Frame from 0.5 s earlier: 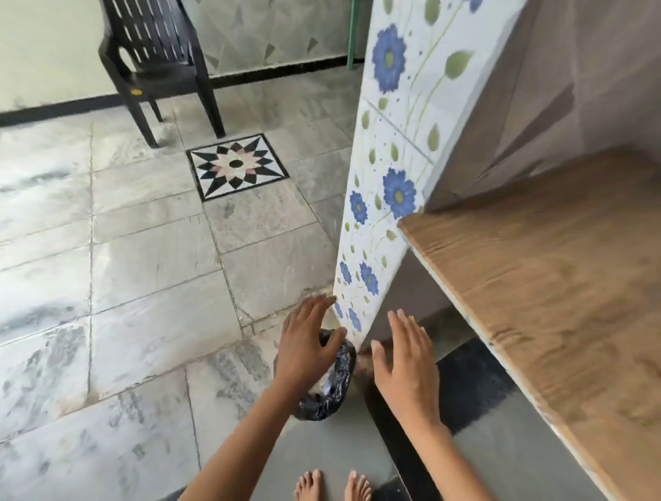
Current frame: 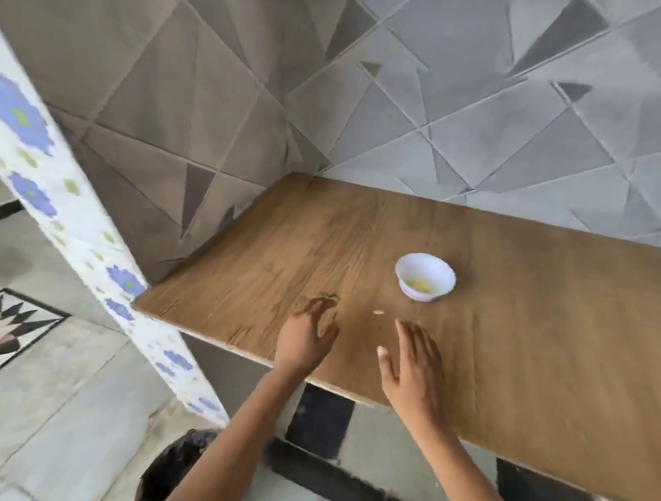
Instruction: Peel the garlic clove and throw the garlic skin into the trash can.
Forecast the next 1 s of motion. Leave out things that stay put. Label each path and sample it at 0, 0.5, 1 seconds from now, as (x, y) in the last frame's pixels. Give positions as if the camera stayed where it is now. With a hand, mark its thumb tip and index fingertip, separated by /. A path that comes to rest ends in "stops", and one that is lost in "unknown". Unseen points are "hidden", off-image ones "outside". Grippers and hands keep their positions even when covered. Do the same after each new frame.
left hand: (337, 326)/(335, 306) (380, 296)/(380, 296) (419, 269)/(418, 274)
right hand: (385, 341)/(398, 331) (459, 327)/(465, 307) (456, 326)/(466, 310)

